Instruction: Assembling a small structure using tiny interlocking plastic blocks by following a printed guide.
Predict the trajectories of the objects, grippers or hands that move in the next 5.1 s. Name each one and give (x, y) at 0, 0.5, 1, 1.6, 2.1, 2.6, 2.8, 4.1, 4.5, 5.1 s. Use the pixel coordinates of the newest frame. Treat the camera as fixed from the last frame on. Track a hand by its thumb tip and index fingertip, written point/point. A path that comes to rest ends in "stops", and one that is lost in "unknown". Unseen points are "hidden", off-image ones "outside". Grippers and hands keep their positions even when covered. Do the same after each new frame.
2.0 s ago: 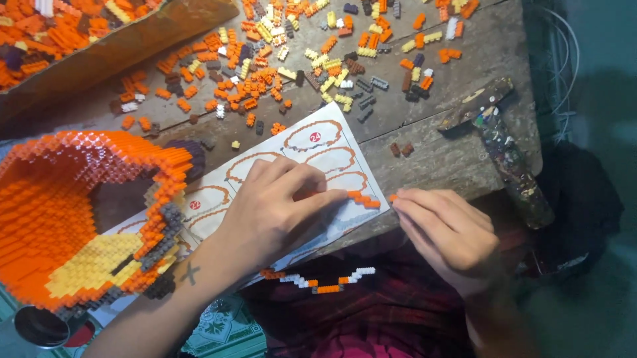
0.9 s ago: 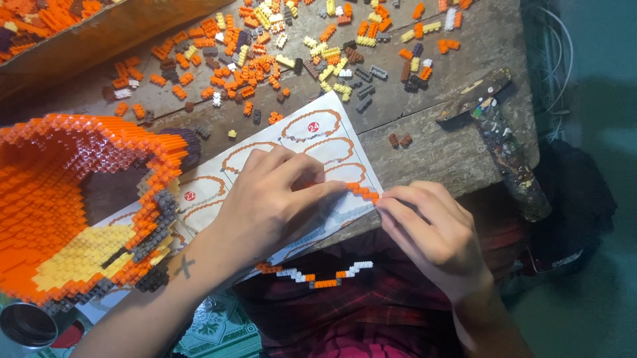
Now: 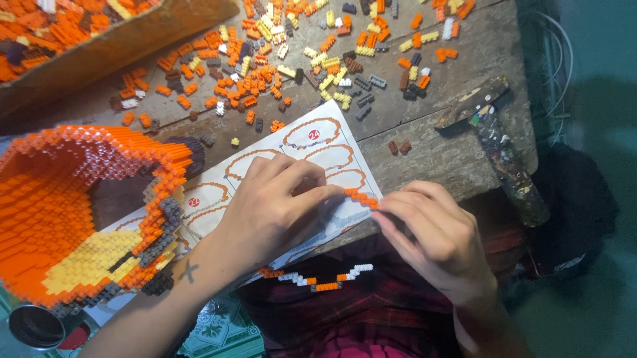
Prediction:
small orange brick: (404, 63) hidden hidden (399, 195) (385, 215) (382, 212) (382, 211) hidden hidden hidden
right hand: (381, 218)/(380, 205) (401, 63)/(405, 54) (397, 69)/(391, 55) (400, 202)/(404, 193) (388, 227)/(390, 222) (386, 226)/(385, 219) (388, 229)/(383, 216) (360, 38)/(354, 31) (362, 26)/(368, 17) (410, 178)/(404, 158)

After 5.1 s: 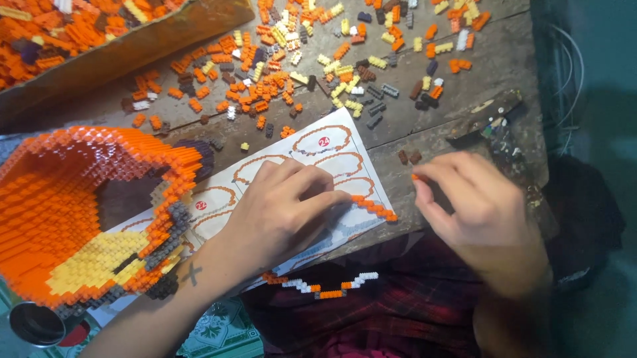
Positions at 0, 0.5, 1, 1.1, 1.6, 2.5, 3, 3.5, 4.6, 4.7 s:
small orange brick: (415, 178) (421, 197) (408, 214) (408, 215) (398, 223) (398, 225) (397, 225) (397, 225) (394, 221) (393, 219)
right hand: (424, 188)/(419, 168) (428, 207)/(429, 191) (419, 237)/(411, 212) (419, 235)/(411, 212) (404, 240)/(404, 227) (405, 239)/(404, 230) (405, 242)/(402, 230) (405, 241)/(403, 230) (401, 241)/(397, 223) (400, 242)/(395, 223)

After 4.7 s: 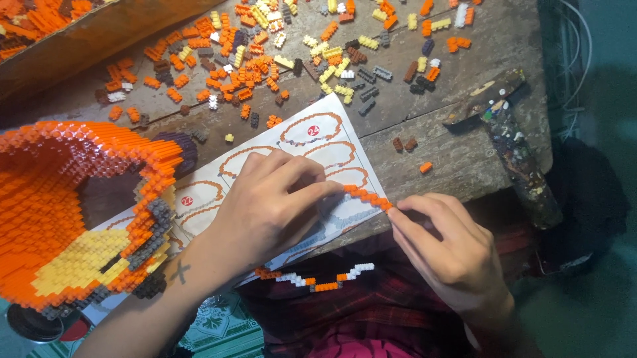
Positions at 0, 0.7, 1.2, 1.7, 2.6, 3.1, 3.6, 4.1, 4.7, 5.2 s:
small orange brick: (425, 167) (418, 190) (418, 190) (421, 185) (395, 214) (394, 214) (393, 208) hidden hidden hidden
small orange brick: (329, 31) (329, 31) (329, 31) (329, 31) (329, 31) (329, 31) (329, 31) (329, 31) (376, 111) (413, 173)
right hand: (396, 233)/(390, 213) (424, 193)/(424, 181) (423, 198)/(424, 186) (428, 209)/(421, 188) (400, 230)/(399, 224) (398, 229)/(399, 222) (400, 234)/(390, 213) (349, 57)/(344, 56) (346, 37)/(354, 36) (422, 180)/(421, 168)

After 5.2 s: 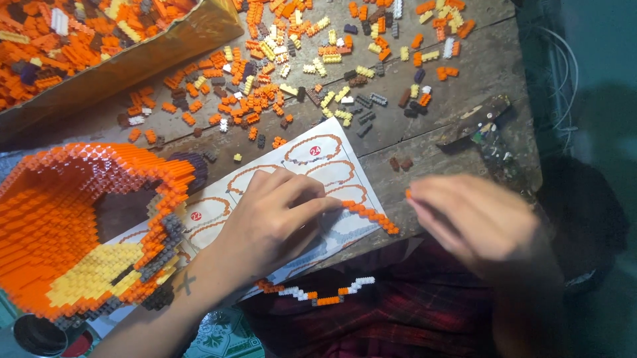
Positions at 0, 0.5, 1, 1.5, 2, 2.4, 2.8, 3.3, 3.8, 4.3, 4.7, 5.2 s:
small orange brick: (408, 194) (411, 208) (405, 235) (402, 237) (400, 237) (398, 236) (399, 235) (399, 233) (396, 229) (397, 227) hidden hidden
right hand: (417, 200)/(415, 189) (423, 228)/(416, 208) (409, 248)/(408, 240) (405, 249)/(402, 243) (402, 251)/(403, 243) (402, 248)/(402, 242) (405, 251)/(404, 240) (405, 253)/(401, 236) (404, 251)/(399, 234) (415, 243)/(408, 225) (462, 78)/(449, 58) outside

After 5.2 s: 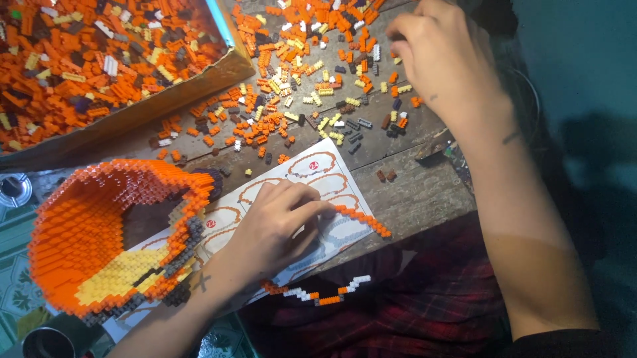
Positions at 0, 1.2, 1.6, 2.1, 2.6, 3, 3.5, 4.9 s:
small orange brick: hidden (411, 220) (407, 224) (409, 227) (399, 247) (397, 247) (396, 242) (395, 240)
right hand: (399, 41)/(394, 33) (417, 232)/(414, 213) (414, 241)/(409, 219) (415, 248)/(411, 234) (399, 255)/(398, 252) (398, 258)/(395, 254) (397, 253)/(397, 250) (399, 257)/(396, 239)

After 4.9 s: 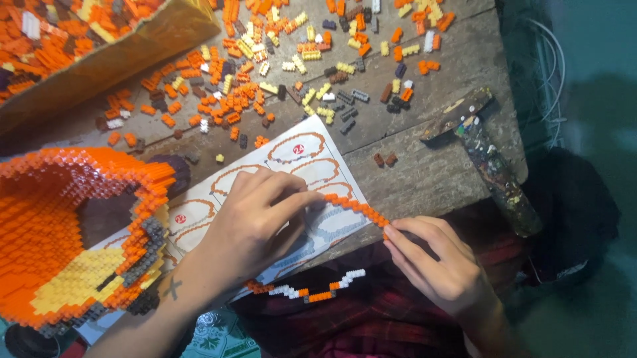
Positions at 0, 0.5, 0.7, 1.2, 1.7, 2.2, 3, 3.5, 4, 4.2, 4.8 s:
open ring of orange and white blocks: (334, 199) (333, 198) (333, 199) (332, 202) (325, 205) (321, 179) (321, 164) stops
small orange brick: (406, 94) (406, 94) (406, 94) (406, 94) (406, 94) (406, 94) (406, 94) (406, 94) (397, 97) (397, 97) (396, 106)
left hand: (308, 217)/(321, 197) (313, 214)/(317, 196) (314, 213)/(317, 192) (277, 267)/(287, 238) (245, 280)/(230, 254) (246, 262)/(231, 242) (345, 348)/(355, 353) unknown
right hand: (391, 249)/(388, 231) (387, 250)/(384, 230) (385, 249)/(383, 231) (384, 247)/(381, 232) (387, 253)/(385, 238) (389, 221)/(385, 202) (390, 211)/(381, 193) (417, 118)/(396, 94) (408, 101)/(396, 83) (413, 104)/(399, 85) (407, 109)/(394, 96)

